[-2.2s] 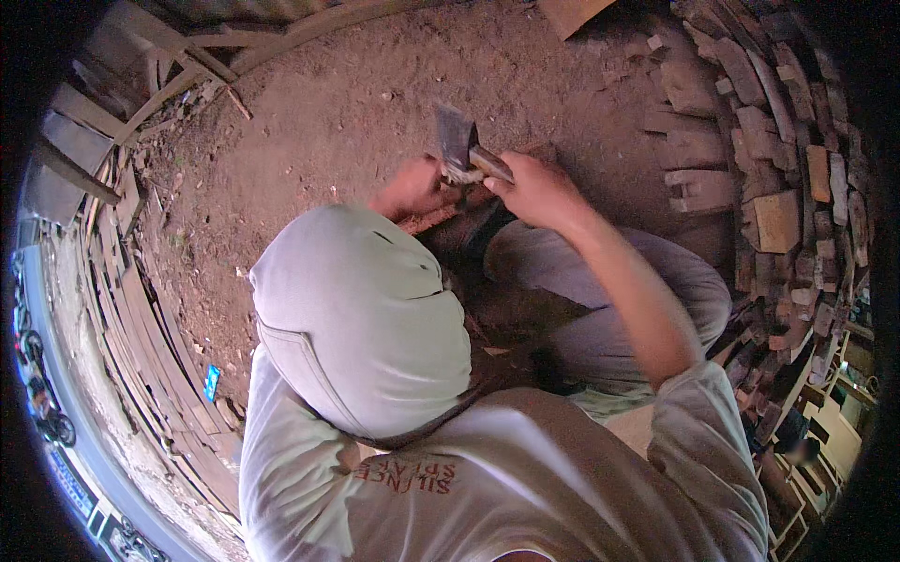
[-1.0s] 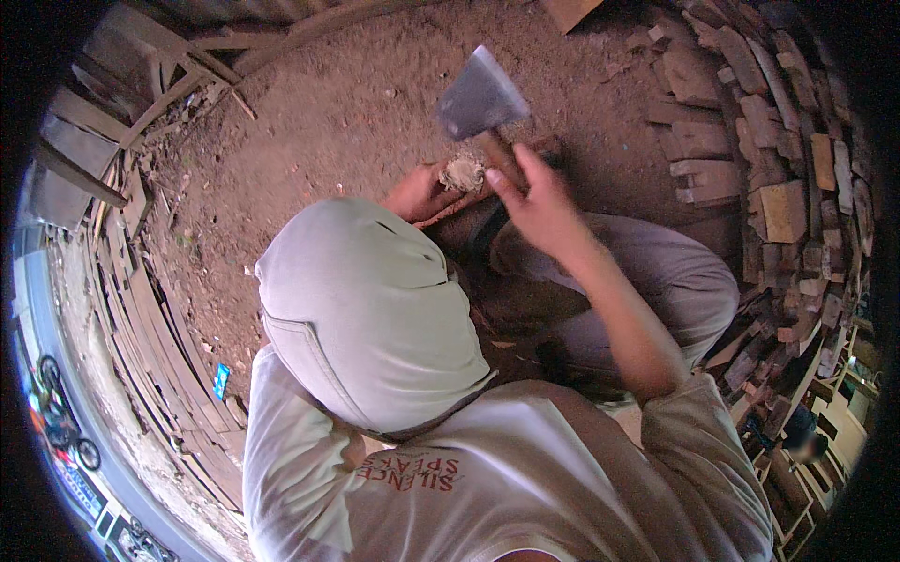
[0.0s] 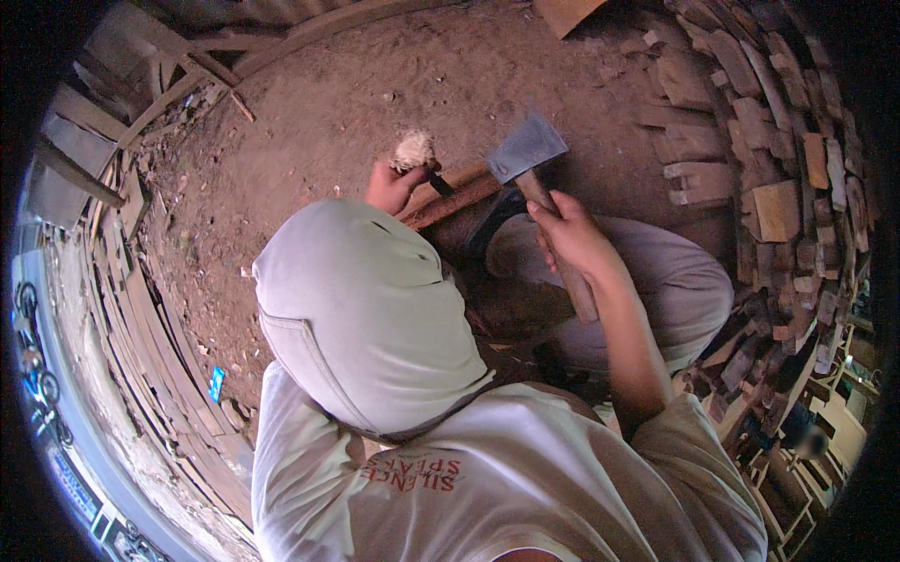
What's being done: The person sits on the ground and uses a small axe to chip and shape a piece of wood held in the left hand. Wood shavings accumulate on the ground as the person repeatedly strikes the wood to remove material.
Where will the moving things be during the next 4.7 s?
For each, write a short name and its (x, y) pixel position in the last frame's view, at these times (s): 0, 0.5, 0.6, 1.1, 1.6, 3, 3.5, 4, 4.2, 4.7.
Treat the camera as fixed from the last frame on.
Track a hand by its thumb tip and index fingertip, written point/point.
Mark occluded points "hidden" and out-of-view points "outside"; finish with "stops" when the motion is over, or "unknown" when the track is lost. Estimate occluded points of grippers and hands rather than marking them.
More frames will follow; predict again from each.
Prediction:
small axe with wooden handle: (534, 190) (475, 152) (456, 158) (506, 145) (483, 189) (523, 268) (529, 299) (517, 315) (505, 311) (515, 292)
chisel with frayed wooden handle: (419, 160) (440, 180) (437, 183) (434, 174) (432, 188) hidden (378, 205) (370, 217) (369, 214) (360, 167)
left hand: (425, 168)/(425, 157) (441, 196)/(442, 173) (441, 197)/(441, 176) (439, 187)/(437, 165) (444, 196)/(446, 175) (389, 208)/(389, 193) (394, 223)/(396, 208) (386, 230)/(388, 216) (385, 219)/(386, 206) (384, 170)/(382, 149)
right hand: (529, 206)/(541, 203) (474, 181)/(488, 160) (464, 183)/(479, 172) (501, 169)/(506, 168) (484, 203)/(499, 176) (524, 288)/(526, 289) (526, 319)/(529, 318) (517, 337)/(521, 332) (505, 332)/(508, 319) (515, 315)/(525, 292)

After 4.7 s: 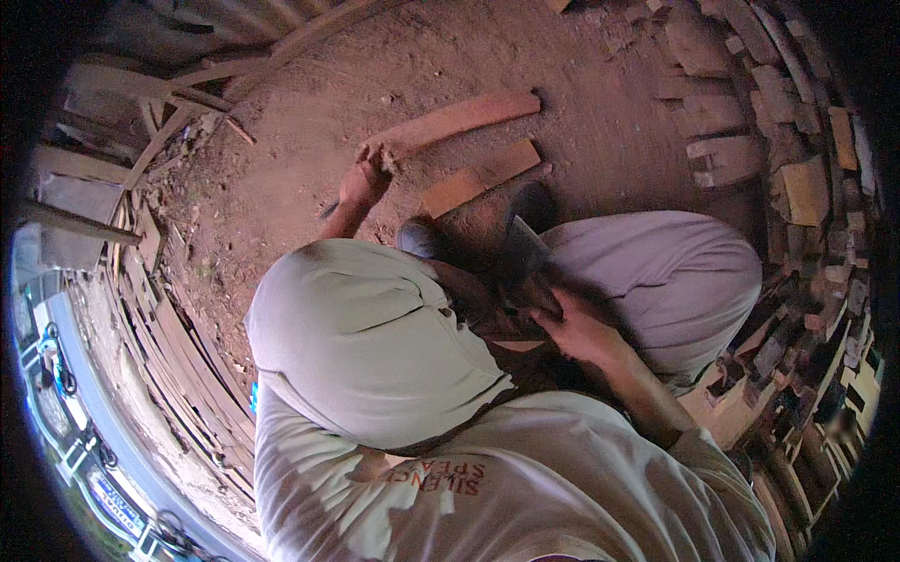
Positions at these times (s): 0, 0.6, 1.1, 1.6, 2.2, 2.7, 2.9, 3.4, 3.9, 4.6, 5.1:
chisel with frayed wooden handle: (363, 169) (413, 236) (390, 233) (347, 193) (378, 154) (394, 184) (414, 206) (423, 198) (433, 191) (402, 196) (344, 193)
long reddish grooved wood piece: (453, 119) (453, 119) (453, 119) (453, 119) (461, 118) (473, 134) (474, 147) (482, 149) (494, 146) (490, 180) (480, 191)
left hand: (389, 169)/(383, 147) (412, 248)/(406, 239) (383, 244)/(375, 235) (363, 193)/(353, 182) (390, 154)/(392, 134) (422, 169)/(420, 179) (423, 193)/(432, 203) (440, 202)/(440, 200) (437, 205)/(439, 196) (404, 194)/(403, 187) (373, 197)/(370, 191)
right hand: (535, 313)/(546, 286) (543, 310)/(548, 288) (539, 312)/(545, 283) (539, 308)/(550, 281) (548, 296)/(553, 269) (538, 300)/(552, 278) (537, 302)/(553, 275) (538, 303)/(557, 280) (539, 308)/(549, 286) (537, 309)/(559, 288) (534, 314)/(549, 295)

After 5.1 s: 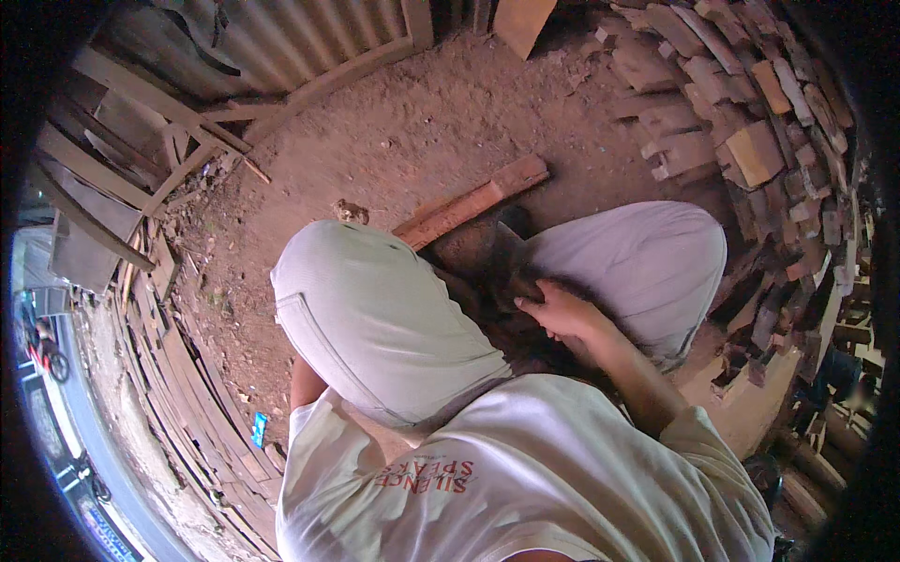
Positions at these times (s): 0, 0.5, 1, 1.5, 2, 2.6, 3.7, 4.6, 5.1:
small axe with wooden handle: (520, 285) (530, 290) (573, 305) (576, 306) (585, 237) (567, 241) (501, 205) stops
chisel with frayed wooden handle: (350, 215) (310, 130) (382, 92) (394, 144) (429, 119) (435, 168) (423, 180) stops
left hand: (374, 218)/(372, 214) (335, 120)/(334, 116) (412, 91)/(405, 75) (442, 155)/(418, 124) (470, 124)/(441, 116) (449, 169)/(437, 164) (440, 177)/(433, 173) (453, 180)/(445, 176) (445, 174)/(433, 164)
right hand: (517, 301)/(531, 290) (525, 311)/(532, 308) (570, 335)/(571, 333) (576, 332)/(577, 328) (586, 258)/(581, 254) (566, 262)/(564, 259) (499, 216)/(504, 215) stops

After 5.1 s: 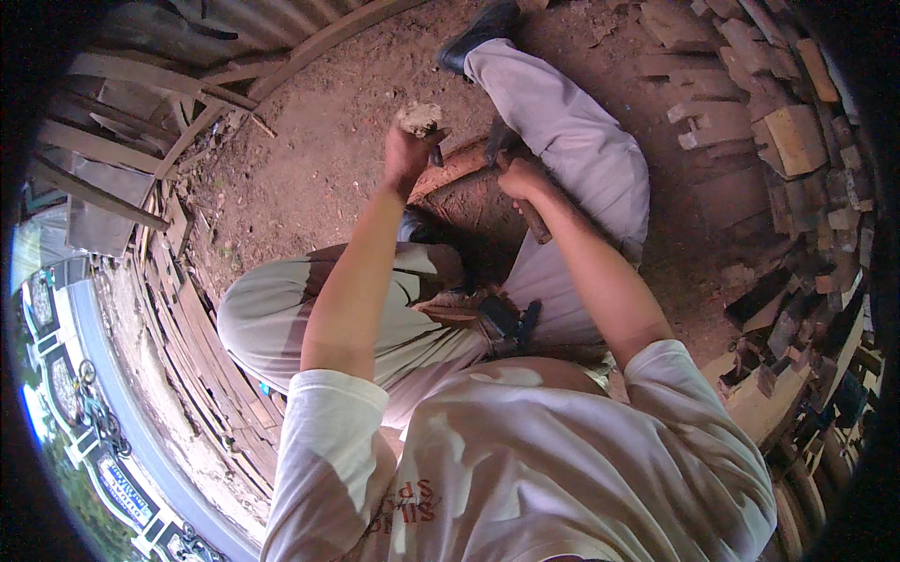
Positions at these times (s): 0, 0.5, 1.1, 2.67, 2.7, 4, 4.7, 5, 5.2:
small axe with wooden handle: (506, 163) (507, 163) (506, 163) (457, 111) (457, 102) (477, 17) (487, 130) (464, 73) (472, 132)
chisel with frayed wooden handle: (423, 132) (421, 132) (423, 135) (442, 135) (441, 136) (438, 135) (447, 133) (438, 140) (436, 138)
left hand: (442, 129)/(429, 118) (437, 132)/(430, 123) (440, 135)/(438, 130) (445, 137)/(448, 127) (447, 139)/(449, 128) (446, 142)/(448, 129) (456, 141)/(458, 129) (448, 145)/(449, 130) (442, 145)/(444, 133)
right hand: (507, 179)/(512, 179) (507, 179)/(512, 180) (506, 178)/(512, 179) (455, 134)/(470, 123) (449, 123)/(464, 119) (446, 37)/(434, 47) (467, 140)/(492, 138) (442, 97)/(464, 83) (447, 140)/(470, 133)

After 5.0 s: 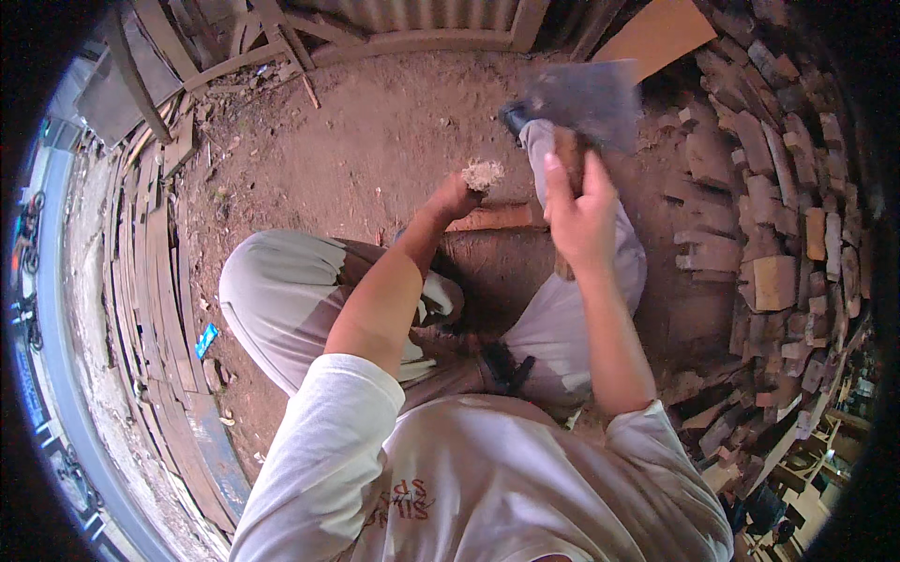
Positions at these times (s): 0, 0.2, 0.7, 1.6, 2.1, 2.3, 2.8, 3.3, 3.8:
small axe with wooden handle: (568, 149) (536, 195) (541, 203) (502, 233) (506, 233) (507, 234) (519, 209) (498, 193) (502, 193)
chisel with frayed wooden handle: (478, 183) (476, 180) (480, 186) (450, 179) (459, 178) (459, 179) (464, 184) (461, 189) (457, 187)
left hand: (485, 191)/(491, 179) (479, 189)/(485, 179) (487, 194)/(493, 183) (463, 187)/(465, 181) (466, 193)/(470, 180) (469, 193)/(471, 183) (469, 187)/(475, 176) (469, 191)/(475, 180) (462, 186)/(466, 178)
right hand: (546, 161)/(558, 155) (515, 192)/(532, 194) (516, 200)/(527, 204) (495, 237)/(499, 250) (498, 243)/(502, 254) (497, 244)/(504, 254) (507, 213)/(520, 215) (494, 199)/(511, 196) (496, 202)/(508, 201)

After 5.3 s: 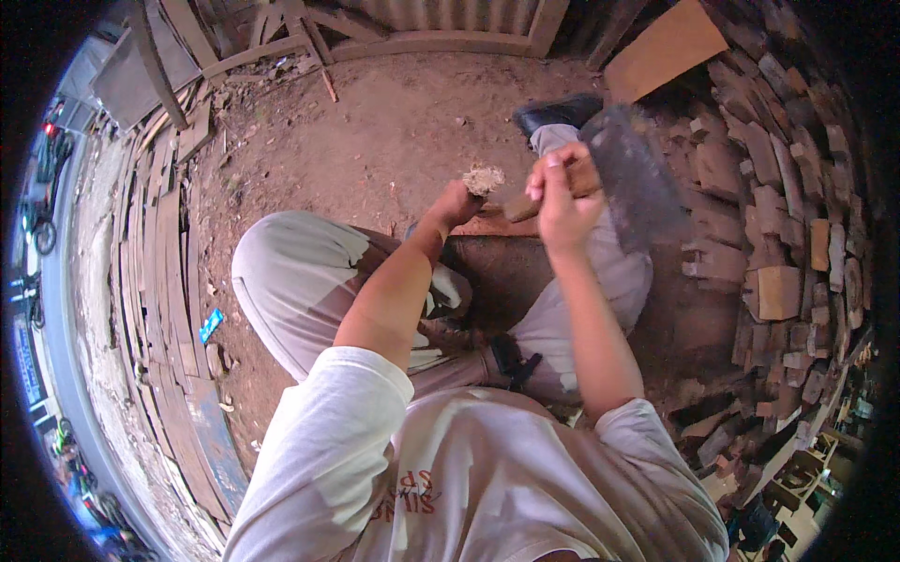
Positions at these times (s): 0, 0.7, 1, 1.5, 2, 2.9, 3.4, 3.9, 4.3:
small axe with wooden handle: (584, 169) (544, 235) (530, 231) (530, 233) (529, 231) (532, 226) (562, 174) (596, 158) (554, 215)
chisel with frayed wooden handle: (480, 188) (472, 185) (467, 188) (499, 175) (485, 185) (487, 186) (492, 182) (495, 187) (489, 189)
left hand: (487, 199)/(491, 187) (477, 195)/(477, 190) (480, 197)/(478, 189) (515, 189)/(514, 186) (495, 197)/(499, 188) (493, 192)/(501, 186) (496, 189)/(499, 178) (501, 194)/(507, 185) (496, 199)/(504, 183)
right hand: (548, 160)/(544, 166) (534, 239)/(534, 245) (519, 236)/(526, 243) (522, 232)/(530, 238) (522, 236)/(529, 239) (524, 226)/(531, 234) (541, 178)/(550, 176) (574, 155)/(571, 166) (546, 214)/(552, 218)

